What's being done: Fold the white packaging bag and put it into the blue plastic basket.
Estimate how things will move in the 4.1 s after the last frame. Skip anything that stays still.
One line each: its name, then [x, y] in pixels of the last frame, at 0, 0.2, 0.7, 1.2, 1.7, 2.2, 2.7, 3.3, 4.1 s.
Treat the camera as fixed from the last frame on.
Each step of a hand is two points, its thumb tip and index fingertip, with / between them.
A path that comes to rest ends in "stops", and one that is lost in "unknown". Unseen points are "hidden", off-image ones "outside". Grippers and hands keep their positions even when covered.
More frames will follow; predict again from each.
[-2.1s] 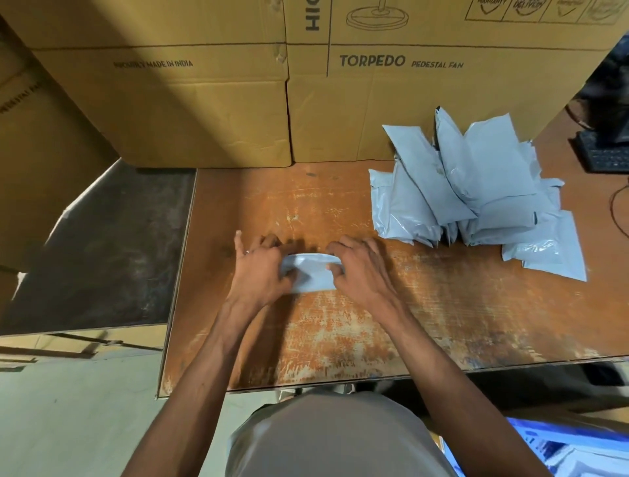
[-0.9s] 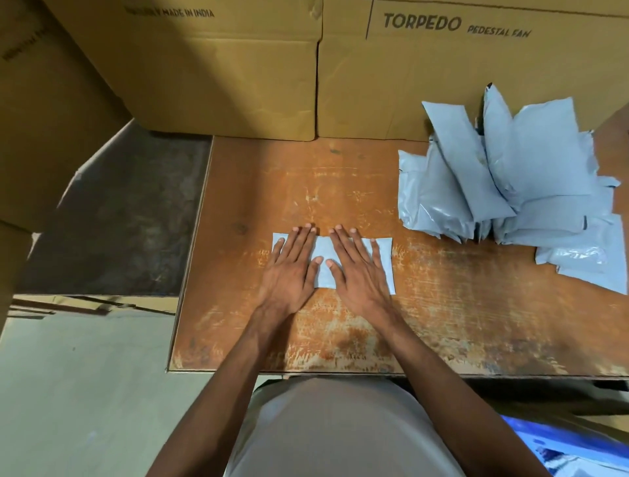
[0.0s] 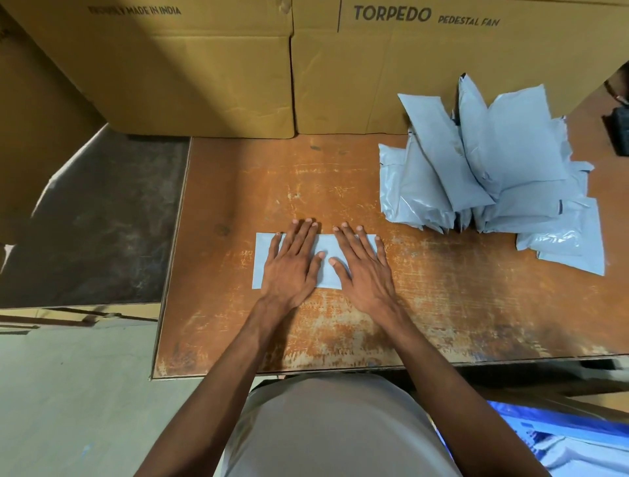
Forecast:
white plastic packaging bag: [318, 262] [317, 260] [317, 256] [318, 259] [315, 254] [318, 258] [324, 257] [346, 262] [329, 267]
left hand: [319, 252]/[312, 224] [318, 253]/[310, 225] [318, 251]/[309, 222] [312, 256]/[308, 228] [304, 261]/[298, 233] [309, 280]/[302, 241] [298, 271]/[298, 250] [303, 243]/[296, 233] [313, 259]/[304, 231]
right hand: [337, 257]/[341, 229] [337, 257]/[340, 228] [337, 255]/[340, 227] [350, 257]/[348, 232] [353, 264]/[351, 239] [351, 265]/[353, 240] [344, 281]/[352, 246] [387, 270]/[399, 246] [338, 265]/[343, 237]

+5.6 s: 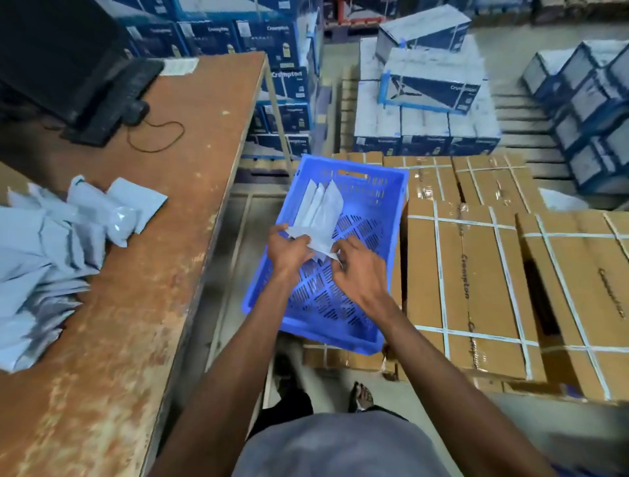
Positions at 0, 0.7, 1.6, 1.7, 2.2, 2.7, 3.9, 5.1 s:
white plastic packaging bag: [313, 241] [329, 225] [331, 223] [331, 219] [331, 230] stops
long white plastic packaging bag: [20, 280] [20, 280] [20, 280] [20, 280] [20, 280] [20, 280] [20, 280] outside
left hand: [307, 240]/[291, 228] [327, 203]/[334, 196] [317, 208]/[323, 199] [314, 211]/[320, 201] [308, 261]/[306, 242] [234, 311]/[222, 292] outside outside
right hand: [336, 262]/[336, 253] [318, 247]/[328, 236] [309, 244]/[325, 235] [308, 244]/[324, 236] [331, 268]/[334, 248] [262, 306]/[260, 280] [7, 331]/outside outside

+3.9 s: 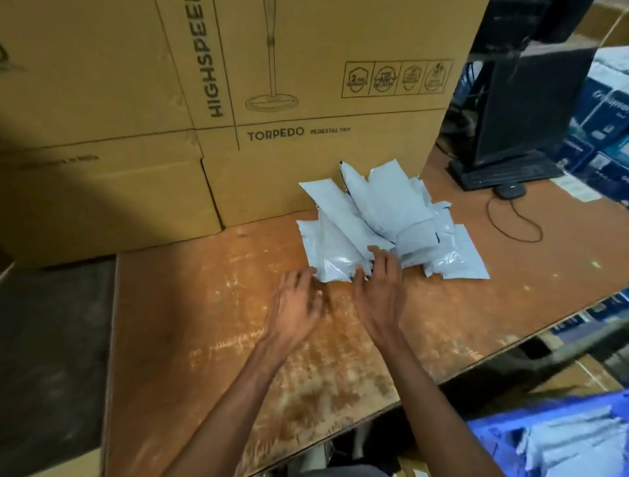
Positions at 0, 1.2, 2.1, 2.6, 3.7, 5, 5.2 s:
long white plastic packaging bag: [346, 217] [282, 286] [281, 339] [280, 334] [276, 345] stops
left hand: [315, 296]/[313, 272] [280, 271]/[281, 272] [274, 340]/[264, 315] [267, 347]/[262, 325] [274, 337]/[268, 314] [244, 346]/[236, 322] [244, 345]/[234, 322]
right hand: [362, 268]/[372, 249] [321, 266]/[337, 241] [301, 338]/[302, 314] [308, 331]/[306, 316] [299, 336]/[297, 311] [269, 337]/[268, 312] [269, 337]/[267, 312]

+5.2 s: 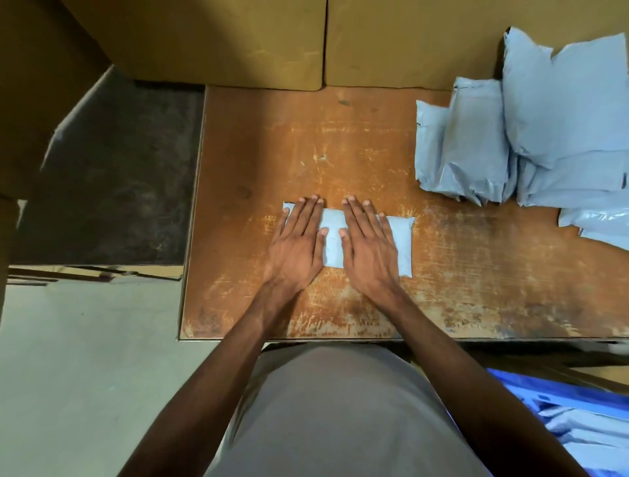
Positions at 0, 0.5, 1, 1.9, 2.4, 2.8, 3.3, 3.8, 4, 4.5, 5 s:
left hand: [320, 229]/[315, 201] [320, 228]/[317, 202] [297, 226]/[296, 199] [297, 224]/[295, 199] [366, 232]/[361, 205] [364, 228]/[360, 199] [366, 229]/[362, 199] [324, 248]/[342, 200] [324, 241]/[341, 198] [339, 242]/[333, 219] [343, 239]/[339, 209]
right hand: [347, 230]/[351, 202] [347, 229]/[350, 202] [320, 229]/[323, 203] [319, 228]/[324, 202] [390, 237]/[395, 212] [386, 237]/[391, 209] [384, 237]/[390, 210] [384, 248]/[389, 211] [391, 236]/[392, 217] [378, 250]/[382, 228] [367, 244]/[369, 215]

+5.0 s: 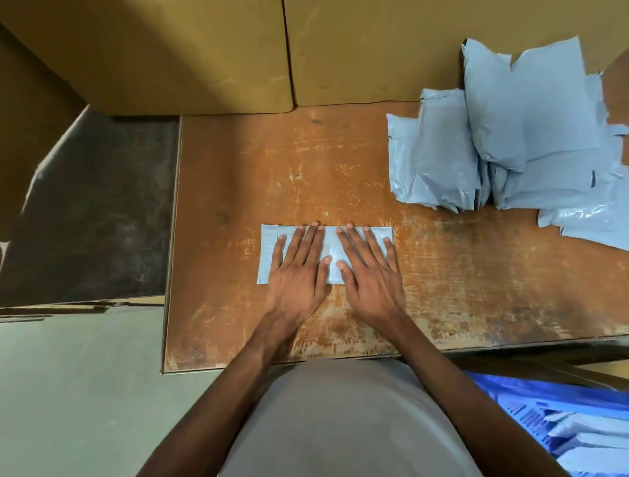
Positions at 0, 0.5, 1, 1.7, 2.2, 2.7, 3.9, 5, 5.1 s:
long white plastic packaging bag: [326, 255] [327, 255] [327, 255] [327, 256] [326, 254] [334, 255] [325, 271] [403, 317] [448, 342]
left hand: [322, 257]/[316, 227] [323, 257]/[317, 227] [297, 257]/[290, 228] [295, 258]/[289, 229] [292, 260]/[289, 230] [272, 280]/[275, 255] [314, 265]/[305, 234] [396, 308]/[411, 304] [437, 337]/[463, 338]
right hand: [346, 261]/[347, 231] [345, 259]/[346, 230] [336, 260]/[337, 230] [322, 258]/[324, 228] [324, 260]/[325, 230] [391, 288]/[376, 257] [339, 270]/[341, 238] [438, 344]/[445, 331] [481, 381]/[482, 368]

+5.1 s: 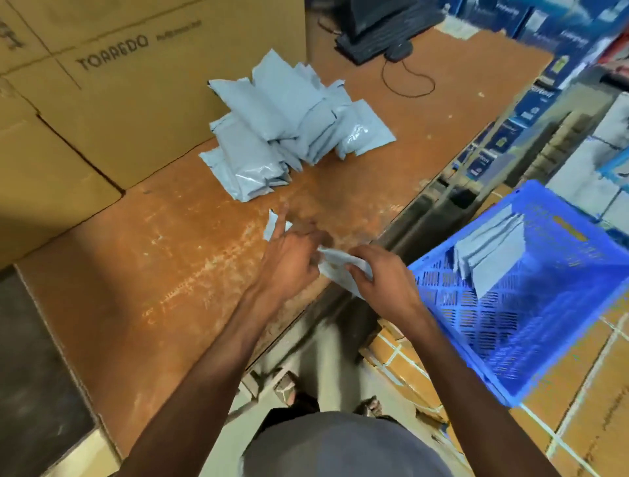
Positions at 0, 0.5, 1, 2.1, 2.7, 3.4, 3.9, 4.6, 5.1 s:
long white plastic packaging bag: [322, 259] [502, 245] [523, 268] [502, 258] [503, 253] [501, 261] stops
left hand: [308, 259]/[324, 247] [511, 241]/[490, 242] [526, 270]/[518, 259] [501, 244]/[506, 226] [507, 247]/[513, 228] [491, 279]/[501, 256] [412, 315]/[407, 282] [250, 324]/[235, 289] [247, 240]/[234, 218]
right hand: [350, 263]/[349, 256] [523, 283]/[521, 277] [522, 292]/[528, 289] [508, 246]/[506, 255] [509, 248]/[508, 251] [523, 292]/[537, 277] [438, 319]/[444, 292] [284, 308]/[282, 278] [273, 228]/[268, 207]

